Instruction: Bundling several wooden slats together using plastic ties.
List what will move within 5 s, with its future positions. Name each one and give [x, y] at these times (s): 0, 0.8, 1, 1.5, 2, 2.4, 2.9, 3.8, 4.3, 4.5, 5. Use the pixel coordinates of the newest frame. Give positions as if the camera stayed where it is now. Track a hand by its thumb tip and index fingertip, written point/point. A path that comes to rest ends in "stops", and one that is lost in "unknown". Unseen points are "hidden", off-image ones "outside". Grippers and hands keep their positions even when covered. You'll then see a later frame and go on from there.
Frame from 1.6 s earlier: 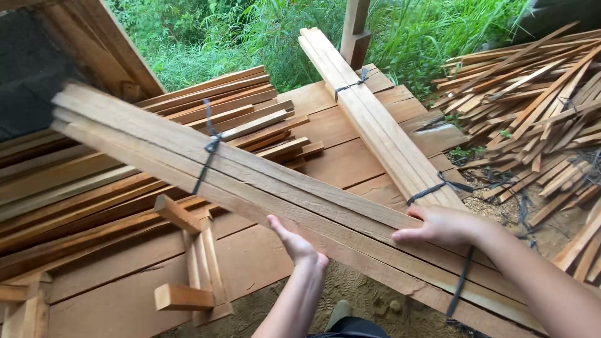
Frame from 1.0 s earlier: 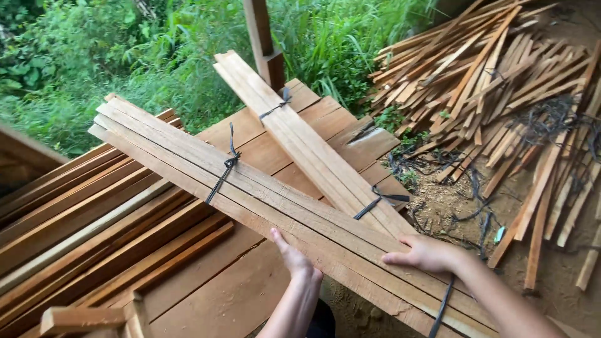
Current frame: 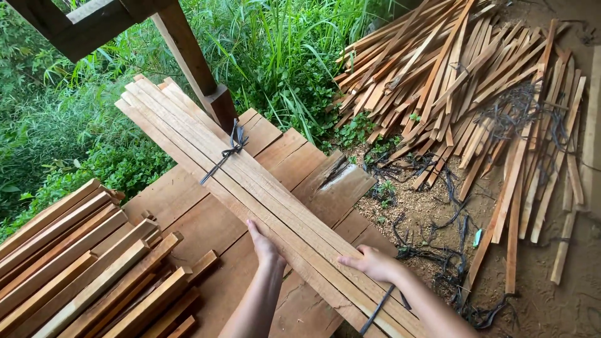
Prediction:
tied bundle of wooden slats: [289, 225] [282, 223] [282, 221] [278, 221] [274, 220] [273, 219] [272, 216] [269, 200] stops
left hand: [248, 221]/[265, 218] [244, 201]/[260, 209] [247, 200]/[262, 210] [249, 205]/[253, 214] [290, 258]/[300, 257] [292, 256]/[307, 252] [294, 256]/[307, 258] [374, 337]/[364, 325] outside/[384, 336] outside outside
right hand: [338, 260]/[360, 246] [320, 243]/[344, 237] [321, 240]/[343, 236] [316, 239]/[338, 233] [332, 256]/[347, 243] [335, 248]/[351, 251] [335, 250]/[350, 244] [425, 335]/[423, 314] outside/[424, 327] outside/[426, 326] [444, 334]/outside

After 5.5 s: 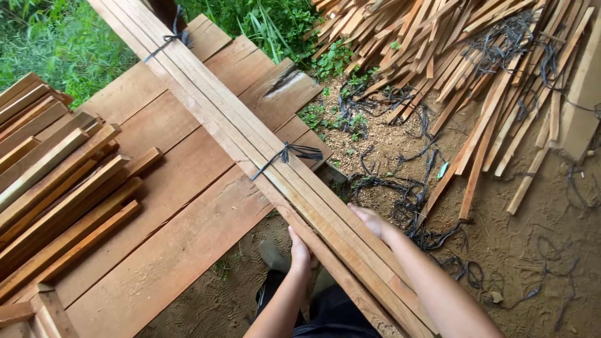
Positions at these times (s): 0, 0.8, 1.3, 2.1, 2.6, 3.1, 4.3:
tied bundle of wooden slats: [218, 106] outside stops
left hand: [287, 226]/[305, 220] [73, 245]/[79, 240] outside outside outside outside outside
right hand: [349, 205]/[342, 214] [136, 218]/[144, 200] [35, 242]/[40, 224] outside outside outside outside

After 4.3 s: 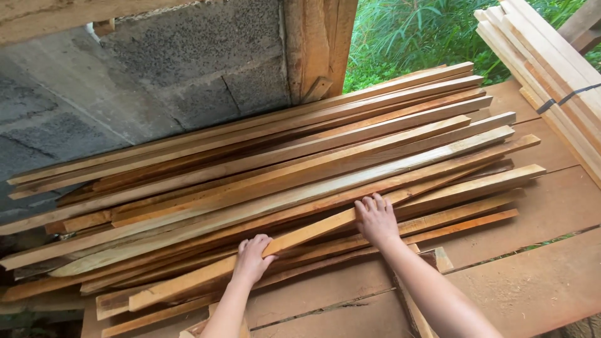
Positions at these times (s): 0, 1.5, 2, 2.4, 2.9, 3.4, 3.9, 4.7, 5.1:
light orange wooden slat: [319, 228] [324, 307] [326, 323] outside outside stops
left hand: [274, 258]/[268, 240] [300, 330]/[296, 312] outside/[293, 326] outside outside outside outside outside outside
right hand: [357, 225]/[359, 199] [351, 315]/[350, 295] [344, 337]/[349, 313] outside outside outside outside outside outside

